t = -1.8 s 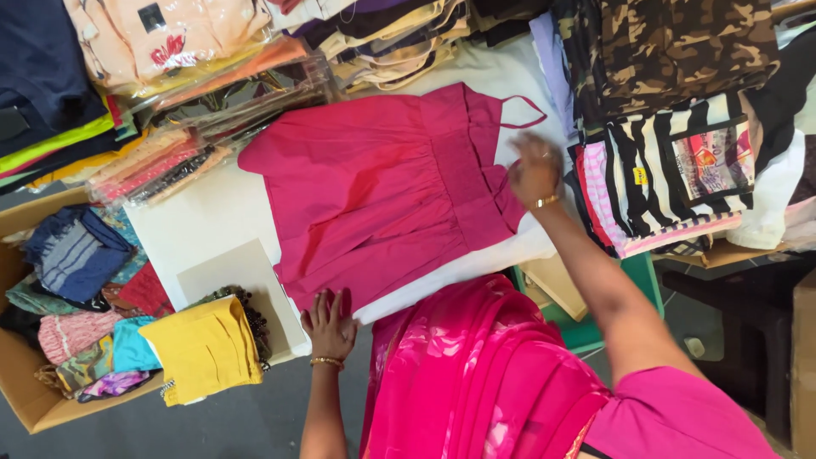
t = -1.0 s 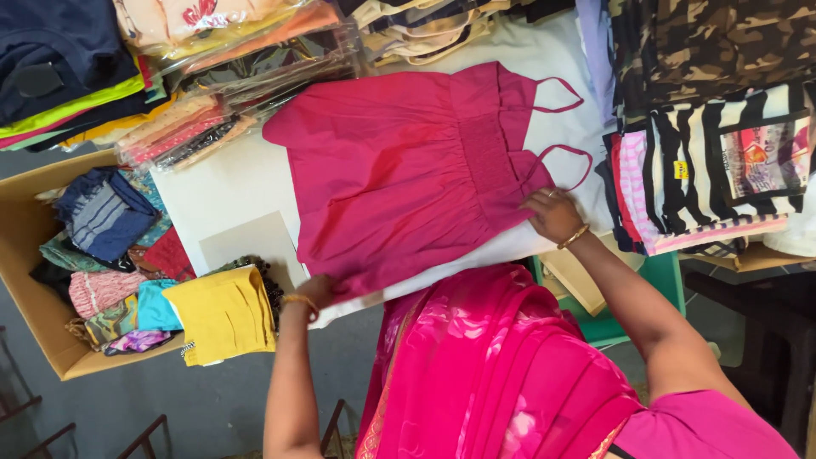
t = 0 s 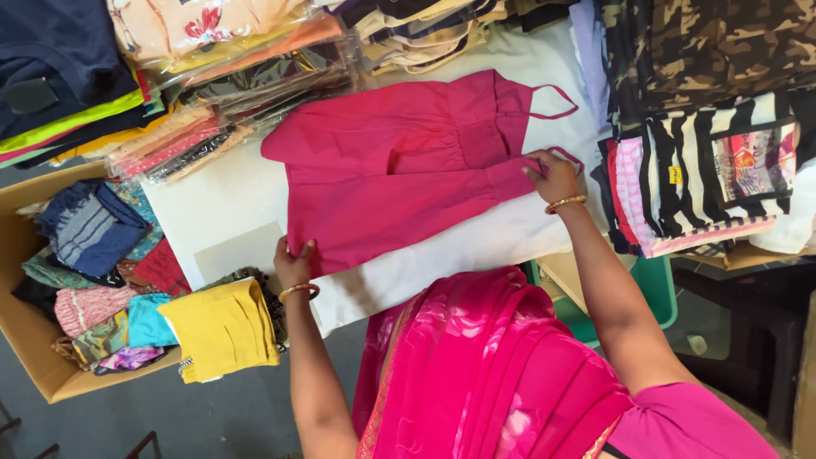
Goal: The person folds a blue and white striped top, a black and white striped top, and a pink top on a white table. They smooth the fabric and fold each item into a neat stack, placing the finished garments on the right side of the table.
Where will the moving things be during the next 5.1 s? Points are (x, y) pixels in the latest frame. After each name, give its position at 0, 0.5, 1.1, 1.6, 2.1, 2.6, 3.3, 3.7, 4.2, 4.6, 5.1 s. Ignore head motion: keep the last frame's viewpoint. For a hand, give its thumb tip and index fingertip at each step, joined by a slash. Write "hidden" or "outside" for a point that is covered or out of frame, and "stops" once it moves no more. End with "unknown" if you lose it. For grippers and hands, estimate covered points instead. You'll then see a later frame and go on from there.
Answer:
pink strappy top: (405, 166) (414, 166) (414, 166) (415, 176) (422, 191) (418, 195) (418, 190) (419, 199) (413, 185) stops
left hand: (314, 241)/(302, 237) (397, 238)/(387, 216) (305, 194)/(282, 180) (315, 156)/(303, 121) (316, 213)/(317, 209) (307, 214)/(306, 207) (293, 189)/(289, 174) (304, 201)/(303, 203) (371, 179)/(355, 154) (341, 225)/(334, 192) (367, 221)/(354, 192)
right hand: (521, 169)/(528, 154) (460, 213)/(454, 193) (508, 131)/(509, 110) (484, 101)/(475, 79) (520, 126)/(512, 126) (518, 136)/(506, 129) (498, 120)/(502, 112) (520, 124)/(523, 123) (452, 149)/(449, 118) (508, 139)/(506, 113) (551, 132)/(561, 103)

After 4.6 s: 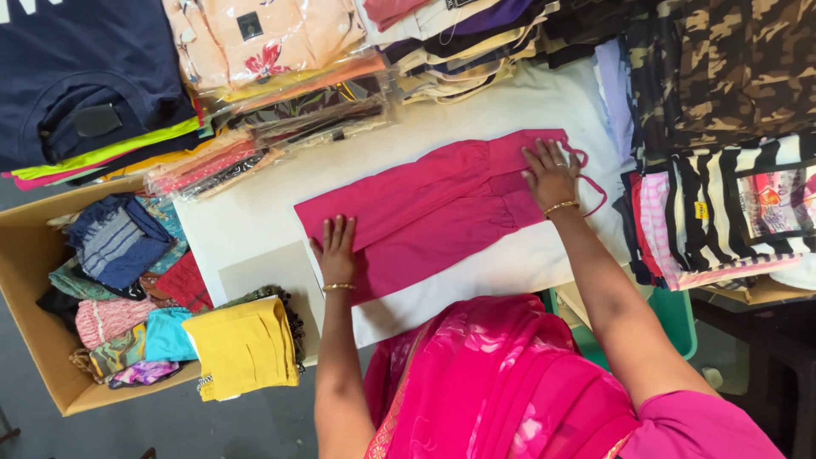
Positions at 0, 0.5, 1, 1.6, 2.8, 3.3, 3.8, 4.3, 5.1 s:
pink strappy top: (431, 212) (431, 209) (427, 215) (426, 216) (425, 215) (458, 198) (456, 198) (463, 193) (425, 208)
left hand: (357, 249)/(352, 217) (384, 247)/(372, 218) (499, 232)/(501, 198) (489, 234)/(492, 200) (341, 255)/(310, 254) (405, 234)/(381, 199) (384, 213)/(376, 194) (378, 167)/(377, 167) (360, 237)/(346, 216)
right hand: (524, 173)/(523, 148) (567, 169)/(577, 143) (572, 201)/(601, 178) (573, 157)/(579, 149) (531, 183)/(529, 169) (540, 188)/(541, 168) (431, 273)/(417, 256) (416, 279)/(408, 275) (436, 258)/(431, 234)

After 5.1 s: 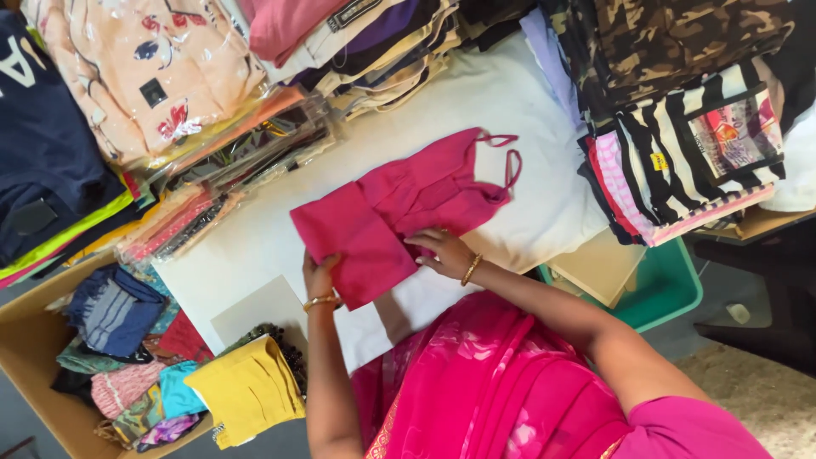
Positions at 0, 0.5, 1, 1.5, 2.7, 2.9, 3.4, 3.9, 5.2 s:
pink strappy top: (402, 210) (440, 182) (471, 181) (474, 162) (445, 195) (445, 195) (444, 197) (445, 199) (440, 193)
left hand: (340, 255)/(323, 237) (467, 193)/(435, 162) (427, 159)/(419, 144) (441, 154)/(437, 129) (388, 189)/(386, 188) (400, 186)/(402, 192) (398, 194)/(400, 190) (399, 198)/(378, 183) (418, 241)/(418, 247)
right hand: (417, 260)/(406, 237) (489, 185)/(473, 183) (510, 191)/(528, 164) (524, 183)/(535, 148) (483, 158)/(485, 150) (477, 161)/(478, 156) (473, 160)/(483, 155) (480, 157)/(488, 141) (493, 215)/(499, 194)

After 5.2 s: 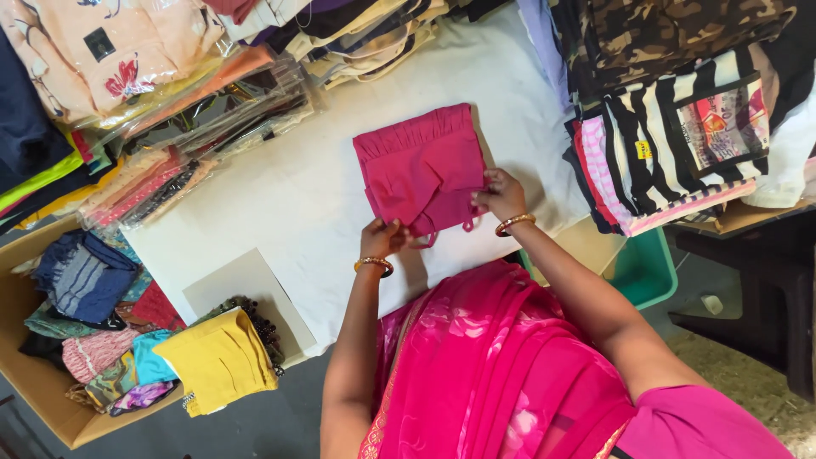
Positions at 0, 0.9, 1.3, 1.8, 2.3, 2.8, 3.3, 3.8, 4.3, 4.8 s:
left hand: (399, 219)/(399, 225) (369, 195)/(365, 194) (382, 194)/(371, 185) (380, 184)/(375, 177) (382, 194)/(378, 206) (388, 209)/(382, 217) (423, 162)/(414, 132) (422, 166)/(410, 136) (371, 194)/(370, 184) (401, 224)/(399, 219)
right hand: (476, 195)/(483, 174) (465, 175)/(476, 175) (461, 179)/(465, 163) (473, 166)/(478, 156) (473, 167)/(488, 173) (474, 182)/(486, 190) (433, 164)/(429, 124) (434, 163)/(432, 127) (434, 175)/(424, 148) (412, 211)/(405, 206)

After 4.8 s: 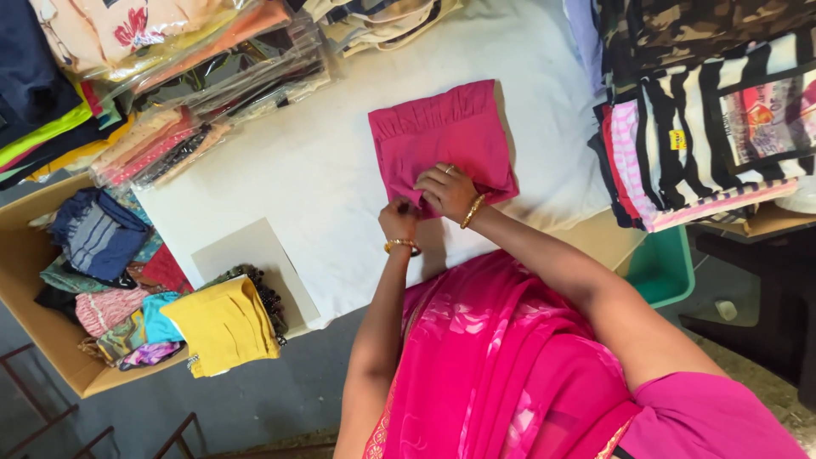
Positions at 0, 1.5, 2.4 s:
left hand: (412, 205)/(410, 201) (439, 152)/(431, 120) (436, 152)/(421, 117)
right hand: (424, 192)/(418, 187) (447, 158)/(448, 116) (452, 150)/(454, 111)

